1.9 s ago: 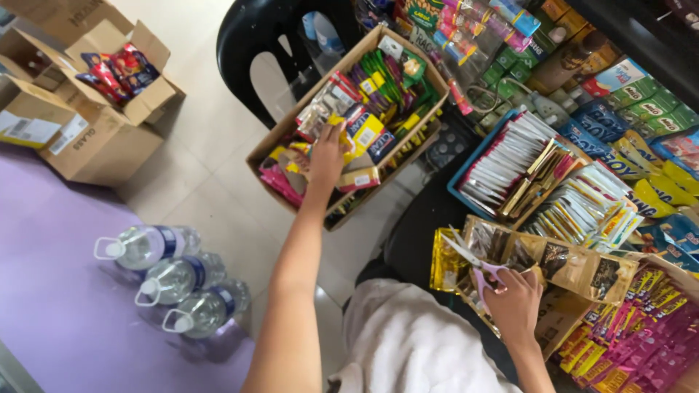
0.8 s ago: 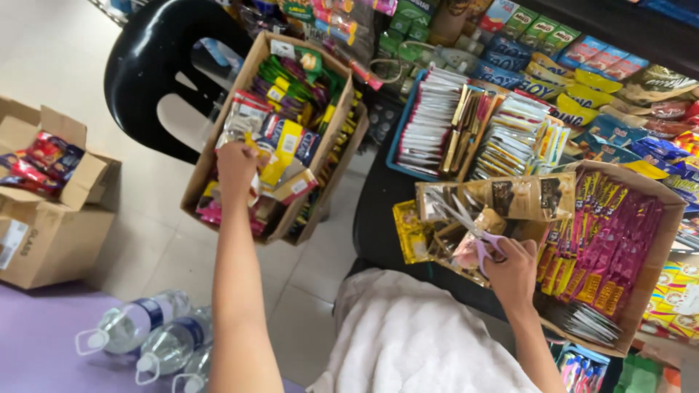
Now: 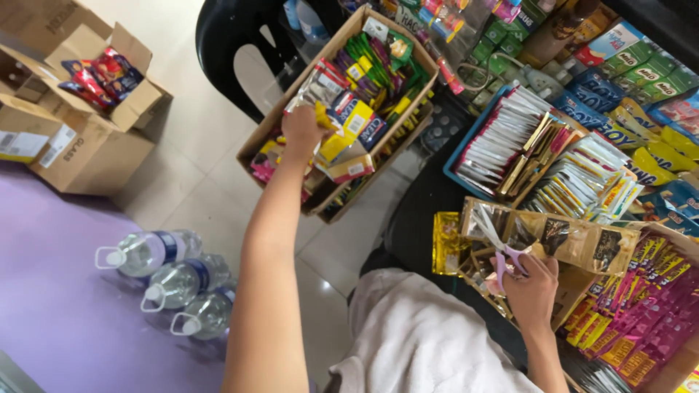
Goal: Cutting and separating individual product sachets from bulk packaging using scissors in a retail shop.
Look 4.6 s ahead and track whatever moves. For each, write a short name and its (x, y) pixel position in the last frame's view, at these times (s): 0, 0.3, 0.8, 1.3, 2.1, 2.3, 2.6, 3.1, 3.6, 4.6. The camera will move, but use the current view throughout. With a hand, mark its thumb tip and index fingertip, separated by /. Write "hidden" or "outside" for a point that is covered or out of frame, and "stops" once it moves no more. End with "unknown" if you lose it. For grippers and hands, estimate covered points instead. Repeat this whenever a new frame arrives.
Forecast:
purple-handled scissors: (499, 248) (500, 246) (467, 237) (506, 239) (607, 323) (588, 297) (623, 271) (679, 313) (648, 314) (619, 308)
gold sachet bundle with pink label: (484, 273) (484, 273) (484, 273) (484, 273) (513, 258) (530, 248) (545, 241) (579, 228) (596, 237) (631, 219)
yellow packaging scrap: (325, 118) (330, 120) (322, 121) (364, 105) (518, 137) stops
left hand: (334, 133)/(313, 118) (327, 128)/(315, 131) (338, 135)/(326, 105) (345, 125)/(325, 78) (539, 252)/(532, 254) (553, 229)/(556, 224) (561, 203)/(576, 218) (589, 220)/(602, 211) (628, 181)/(644, 210) (627, 243)/(650, 196)
right hand: (498, 261)/(511, 262) (494, 260)/(508, 261) (469, 250)/(481, 249) (505, 250)/(516, 252) (576, 318)/(569, 312) (556, 292)/(568, 285) (567, 263)/(581, 274) (631, 319)/(606, 303) (582, 280)/(602, 291) (568, 321)/(585, 318)

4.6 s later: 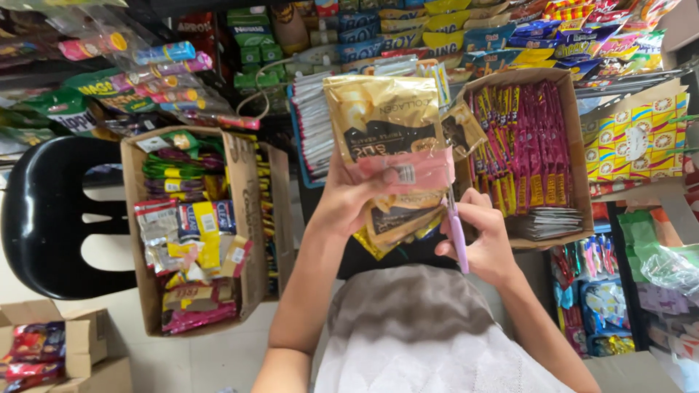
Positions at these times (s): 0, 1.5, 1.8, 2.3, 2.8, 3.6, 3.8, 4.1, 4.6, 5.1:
purple-handled scissors: (451, 205) (458, 198) (516, 171) (559, 141) (542, 146) (435, 162) (431, 189) (434, 201) (463, 188) (440, 202)
gold sachet bundle with pink label: (391, 147) (380, 150) (383, 153) (387, 160) (390, 191) (314, 205) (324, 205) (330, 197) (341, 181) (355, 180)
long gold sachet strip: (463, 131) (463, 131) (463, 131) (463, 131) (463, 131) (421, 169) (407, 182) (403, 188) stops
pink label scrap: hidden (448, 156) (443, 179) (487, 150) (473, 169) (417, 186) hidden hidden hidden hidden
left hand: (392, 176)/(376, 128) (386, 182)/(365, 137) (384, 186)/(367, 144) (384, 189)/(389, 152) (363, 168)/(435, 142) (344, 181)/(298, 153) (327, 175)/(302, 149) (344, 168)/(312, 140) (370, 166)/(337, 135) (389, 185)/(368, 158)
right hand: (429, 253)/(446, 230) (435, 236)/(447, 232) (460, 201)/(463, 197) (481, 165)/(500, 164) (477, 175)/(489, 170) (420, 189)/(425, 187) (417, 208)/(423, 207) (424, 221)/(436, 224) (434, 210)/(447, 213) (419, 220)/(446, 221)

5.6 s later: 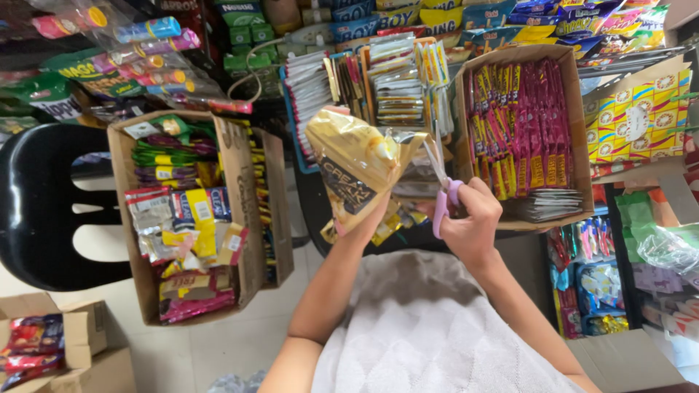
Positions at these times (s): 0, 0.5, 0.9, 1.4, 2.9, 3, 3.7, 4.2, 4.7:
purple-handled scissors: (446, 183) (444, 183) (443, 184) (467, 171) (473, 148) (471, 145) (465, 149) (426, 149) (274, 210)
gold sachet bundle with pink label: (360, 166) (363, 165) (366, 166) (376, 129) (372, 152) stops
left hand: (393, 174)/(372, 149) (393, 175)/(377, 152) (407, 157)/(352, 114) (394, 121)/(402, 113) (437, 228)/(440, 220) (436, 225)/(439, 217) (434, 216)/(432, 213) (394, 206)/(392, 199) (295, 264)/(239, 246)
right hand: (423, 196)/(451, 209) (423, 198)/(445, 205) (429, 198)/(433, 199) (455, 188)/(476, 197) (455, 169)/(464, 171) (452, 168)/(460, 168) (448, 173)/(456, 172) (409, 178)/(417, 176) (291, 254)/(289, 241)

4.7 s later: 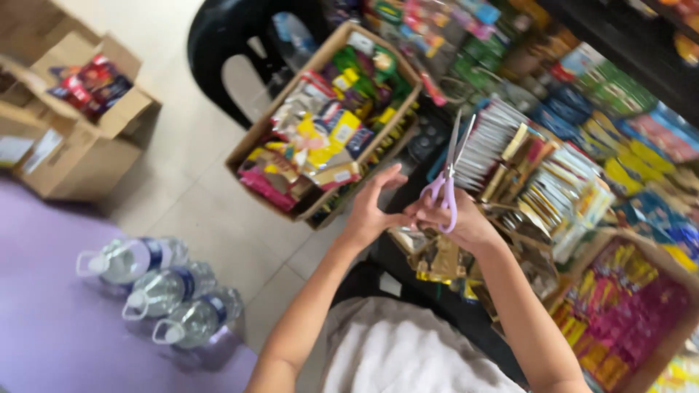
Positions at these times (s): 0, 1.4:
purple-handled scissors: (449, 171) (322, 120)
left hand: (415, 221)/(397, 166) (335, 212)/(305, 204)
right hand: (424, 212)/(426, 201) (337, 128)/(339, 116)

